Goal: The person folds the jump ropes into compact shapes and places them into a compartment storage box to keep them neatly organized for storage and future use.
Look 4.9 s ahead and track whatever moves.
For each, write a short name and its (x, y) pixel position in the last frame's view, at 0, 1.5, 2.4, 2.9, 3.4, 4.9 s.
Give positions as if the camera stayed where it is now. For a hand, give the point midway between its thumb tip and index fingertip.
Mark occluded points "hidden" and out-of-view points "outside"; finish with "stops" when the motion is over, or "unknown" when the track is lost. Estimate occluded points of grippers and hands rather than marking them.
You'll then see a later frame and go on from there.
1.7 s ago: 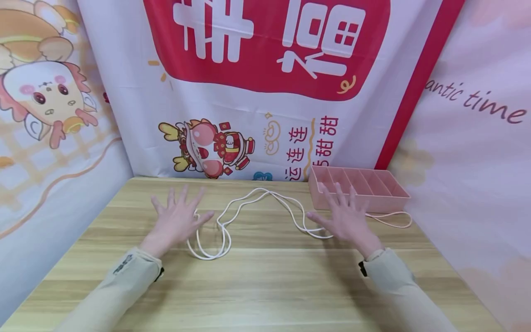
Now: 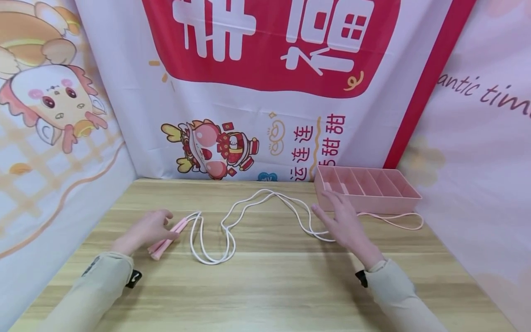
white jump rope with pink handles: (224, 228) (225, 228) (225, 228) (225, 227) (225, 226) (251, 200)
left hand: (172, 227) (174, 235) (177, 232) (179, 224) (184, 213) (241, 215)

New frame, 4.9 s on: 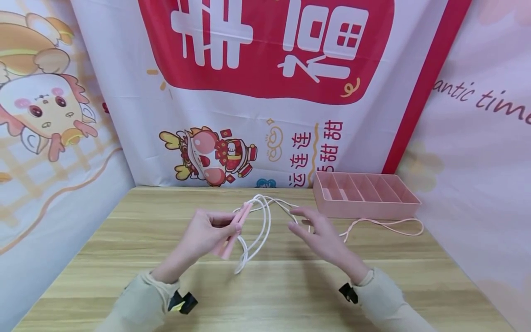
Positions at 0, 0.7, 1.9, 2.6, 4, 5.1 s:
white jump rope with pink handles: (249, 207) (266, 208) (268, 210) (271, 210) (252, 192) (255, 191)
left hand: (238, 222) (252, 228) (254, 234) (251, 232) (243, 217) (249, 217)
right hand: (284, 217) (277, 219) (290, 207) (298, 205) (309, 202) (309, 194)

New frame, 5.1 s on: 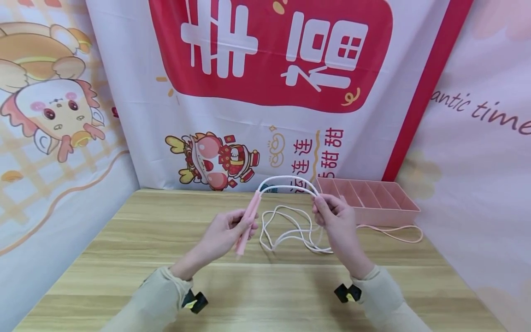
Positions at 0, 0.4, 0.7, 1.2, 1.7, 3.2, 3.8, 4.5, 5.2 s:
white jump rope with pink handles: (258, 194) (260, 192) (261, 192) (271, 196) (278, 202) (278, 208) (270, 209) (265, 209) (263, 211)
left hand: (252, 219) (256, 217) (259, 215) (269, 216) (277, 218) (280, 225) (272, 218) (267, 213) (264, 210)
right hand: (310, 197) (302, 200) (294, 204) (293, 202) (290, 200) (288, 205) (280, 214) (264, 244) (268, 242)

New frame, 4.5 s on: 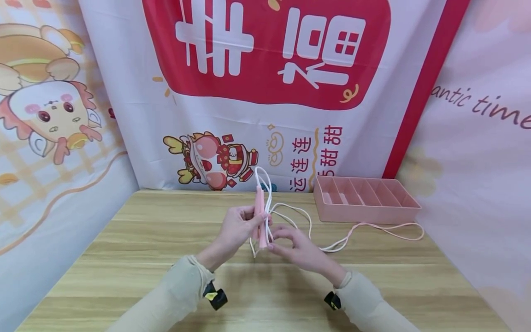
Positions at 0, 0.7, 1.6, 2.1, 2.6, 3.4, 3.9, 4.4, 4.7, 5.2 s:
white jump rope with pink handles: (262, 208) (260, 210) (263, 220) (273, 233) (280, 239) (263, 209) (270, 229) (272, 231) stops
left hand: (264, 213) (261, 210) (253, 232) (267, 237) (267, 234) (255, 217) (258, 226) (264, 229) (269, 230) (264, 234)
right hand: (262, 244) (266, 242) (290, 241) (287, 230) (281, 228) (264, 245) (267, 235) (269, 234) (269, 236) (275, 237)

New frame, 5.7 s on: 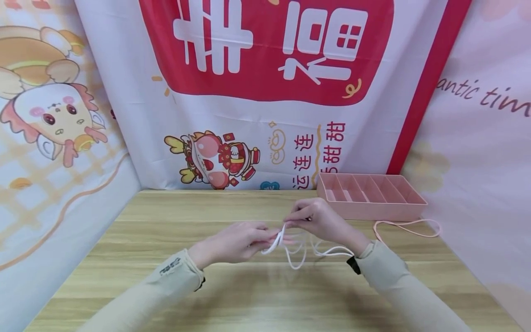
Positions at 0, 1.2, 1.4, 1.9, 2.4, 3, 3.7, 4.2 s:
white jump rope with pink handles: (280, 238) (288, 236) (285, 230) (274, 210) (268, 206) (269, 221) (271, 236) (275, 237)
left hand: (273, 241) (279, 233) (277, 230) (266, 211) (262, 206) (263, 220) (268, 233) (273, 235)
right hand: (282, 224) (286, 228) (287, 231) (277, 229) (269, 236) (274, 248) (275, 242) (277, 234)

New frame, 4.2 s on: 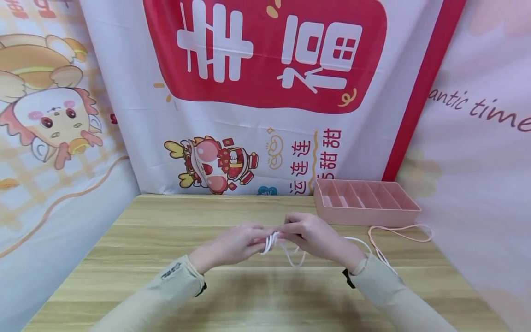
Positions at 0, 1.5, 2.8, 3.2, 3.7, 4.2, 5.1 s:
white jump rope with pink handles: (273, 240) (277, 246) (263, 216) (258, 214) (261, 228) (265, 238) (266, 244)
left hand: (271, 237) (273, 248) (259, 220) (255, 214) (258, 229) (263, 238) (264, 244)
right hand: (274, 236) (280, 230) (285, 237) (266, 246) (267, 259) (270, 266) (269, 258)

